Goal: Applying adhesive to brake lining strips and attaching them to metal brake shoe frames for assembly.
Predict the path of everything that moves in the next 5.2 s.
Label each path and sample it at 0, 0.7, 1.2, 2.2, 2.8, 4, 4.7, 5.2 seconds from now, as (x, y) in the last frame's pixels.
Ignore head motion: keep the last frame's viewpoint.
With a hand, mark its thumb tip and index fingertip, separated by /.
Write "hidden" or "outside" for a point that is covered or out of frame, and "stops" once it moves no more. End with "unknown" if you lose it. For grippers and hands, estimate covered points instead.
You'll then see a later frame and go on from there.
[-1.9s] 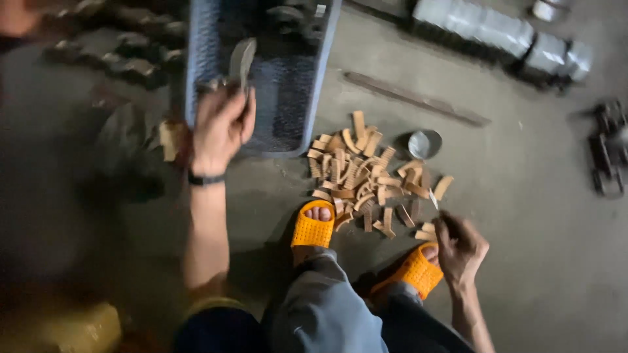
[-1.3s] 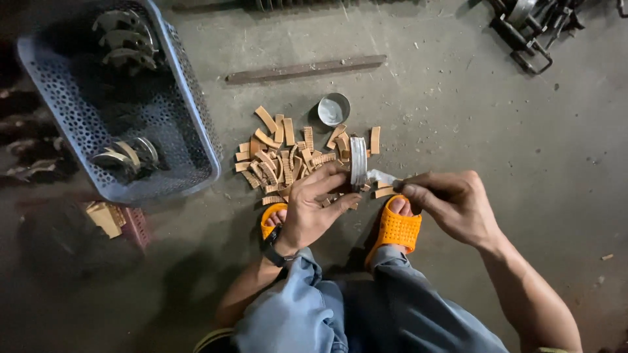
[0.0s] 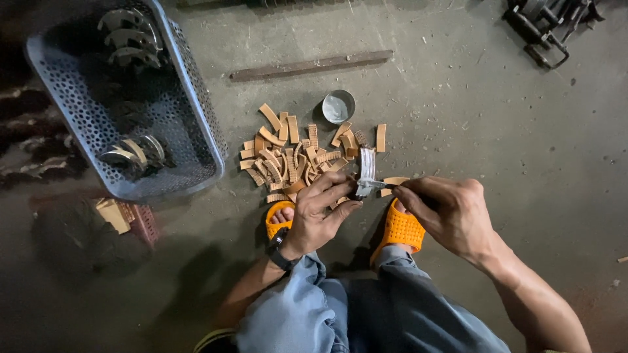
small metal adhesive spatula: (381, 184) (393, 176) (392, 184) (377, 170) (346, 170) (395, 192) (384, 193) (383, 198)
curved metal brake shoe: (367, 170) (372, 188) (357, 175) outside outside outside hidden hidden
curved metal brake shoe: hidden hidden hidden hidden (85, 100) (355, 170) (358, 175) (367, 183)
left hand: (360, 201)/(360, 190) (358, 210)/(360, 199) (357, 206)/(356, 198) (257, 9)/outside (87, 98)/(85, 103) (368, 207)/(352, 201) (368, 207)/(357, 200) (365, 213)/(360, 204)
right hand: (396, 191)/(394, 195) (402, 182)/(405, 196) (404, 190)/(399, 186) (382, 187)/(379, 188) (357, 185)/(355, 177) (406, 196)/(406, 210) (405, 201)/(403, 202) (398, 206)/(396, 207)

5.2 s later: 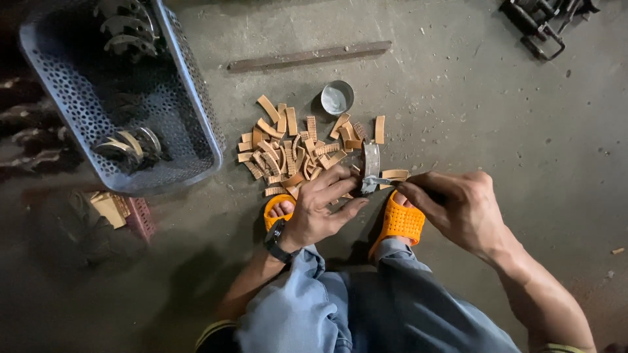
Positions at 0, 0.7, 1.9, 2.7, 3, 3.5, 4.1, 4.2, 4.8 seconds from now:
small metal adhesive spatula: (387, 181) (401, 176) (380, 168) (383, 176) (382, 177) (380, 176) (422, 149) (401, 169) (376, 159)
curved metal brake shoe: (371, 167) (377, 187) (356, 168) (357, 163) (352, 162) (362, 171) (364, 178) (360, 174) outside
left hand: (369, 197)/(364, 188) (362, 210)/(366, 199) (353, 197)/(352, 188) (356, 196)/(357, 184) (356, 192)/(352, 184) (361, 200)/(358, 190) (360, 209)/(360, 195) (356, 207)/(359, 189) (233, 0)/outside
right hand: (402, 189)/(400, 191) (409, 180)/(419, 198) (388, 173)/(392, 166) (403, 190)/(401, 184) (397, 185)/(396, 185) (395, 184)/(396, 185) (425, 159)/(417, 160) (415, 171)/(411, 175) (381, 174)/(381, 181)

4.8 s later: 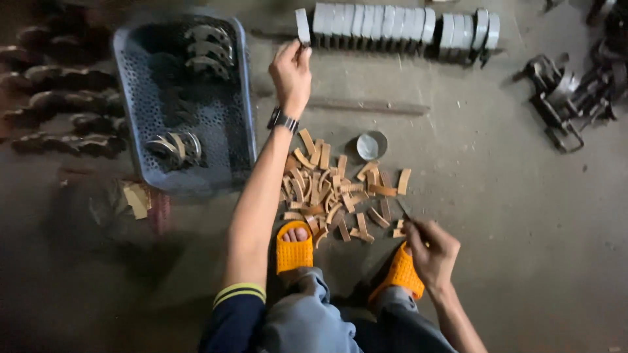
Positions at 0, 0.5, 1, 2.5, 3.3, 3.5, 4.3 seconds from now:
small metal adhesive spatula: (404, 210) (390, 200) (394, 156) (381, 157) (386, 174) (385, 173) (395, 180)
curved metal brake shoe: (303, 26) (311, 23) (314, 39) stops
tan brake lining strip: hidden hidden hidden hidden hidden (306, 168) (331, 179)
left hand: (306, 50)/(306, 47) (309, 49)/(302, 37) (367, 160)/(371, 119) (314, 180)/(311, 169) (300, 147)/(289, 133) (309, 167)/(300, 165) (318, 180)/(317, 170)
right hand: (407, 225)/(405, 231) (397, 213)/(397, 208) (408, 167)/(409, 166) (390, 165)/(392, 156) (394, 183)/(399, 176) (393, 183)/(400, 178) (399, 190)/(406, 182)

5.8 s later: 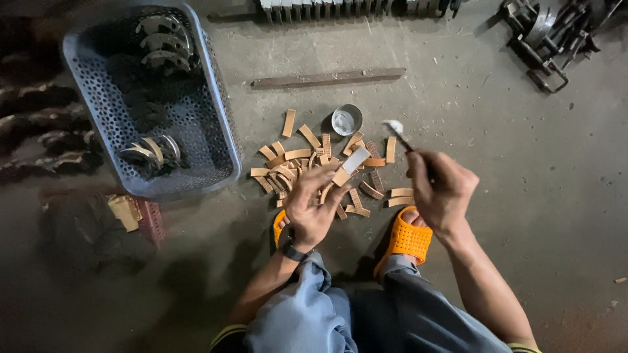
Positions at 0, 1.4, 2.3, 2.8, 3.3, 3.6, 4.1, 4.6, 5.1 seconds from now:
small metal adhesive spatula: (402, 140) (379, 153) (427, 155) (425, 196) (408, 186) (400, 193) (385, 192) (382, 182) (408, 172)
tan brake lining strip: (351, 166) (348, 159) (344, 150) (407, 114) stops
left hand: (345, 185)/(333, 174) (348, 179)/(334, 175) (337, 173)/(329, 165) (404, 119)/(406, 108) (323, 157)/(319, 163) (261, 207)/(257, 195) (312, 130)/(295, 140) (332, 25)/(330, 16) outside
right hand: (413, 156)/(407, 162) (392, 164)/(387, 168) (437, 165)/(434, 173) (424, 203)/(428, 206) (408, 196)/(414, 197) (403, 201)/(409, 201) (391, 202)/(396, 199) (388, 193)/(392, 188) (418, 182)/(420, 181)

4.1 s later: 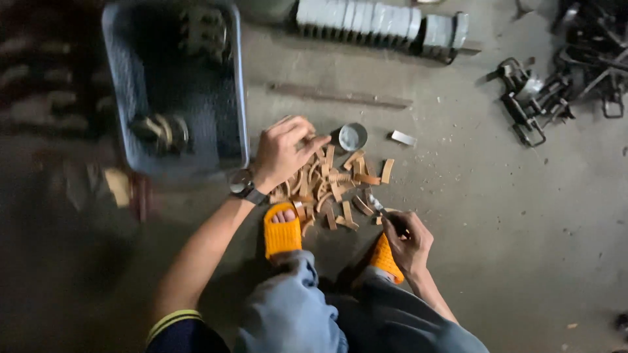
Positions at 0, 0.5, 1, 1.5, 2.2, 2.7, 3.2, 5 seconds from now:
small metal adhesive spatula: (379, 207) (376, 198) (401, 194) (415, 193) (400, 192) (400, 191) (405, 189) (404, 181)
left hand: (327, 139)/(309, 145) (358, 53)/(358, 45) (425, 6)/outside outside outside outside outside unknown
right hand: (383, 217)/(388, 215) (381, 209)/(385, 205) (409, 203)/(410, 203) (421, 201)/(423, 198) (407, 201)/(410, 201) (406, 201)/(408, 199) (413, 199)/(413, 197) (403, 186)/(408, 186)

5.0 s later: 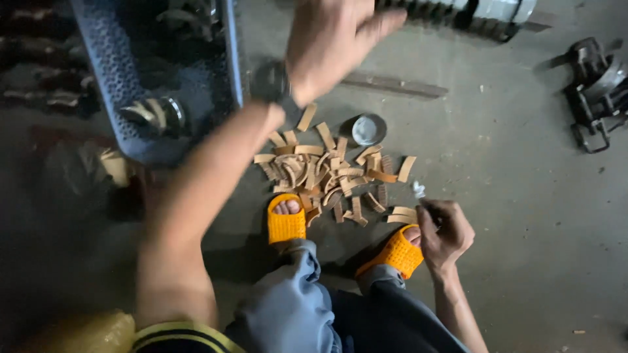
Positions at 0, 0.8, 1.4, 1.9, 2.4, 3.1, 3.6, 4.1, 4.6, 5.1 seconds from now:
small metal adhesive spatula: (421, 197) (422, 196) (404, 185) (402, 187) (400, 192) (415, 182) (394, 189) (447, 163) (452, 187) (447, 190)
tan brake lining strip: hidden (334, 166) (376, 187) (378, 195) (371, 227) (382, 176) (382, 177) (387, 161) hidden hidden
right hand: (419, 203)/(424, 204) (425, 211)/(417, 213) (414, 206)/(406, 209) (415, 206)/(408, 211) (405, 212)/(405, 203) (418, 200)/(407, 213) (410, 208)/(405, 209) (451, 183)/(442, 189) (459, 200)/(448, 206) (451, 198)/(453, 199)

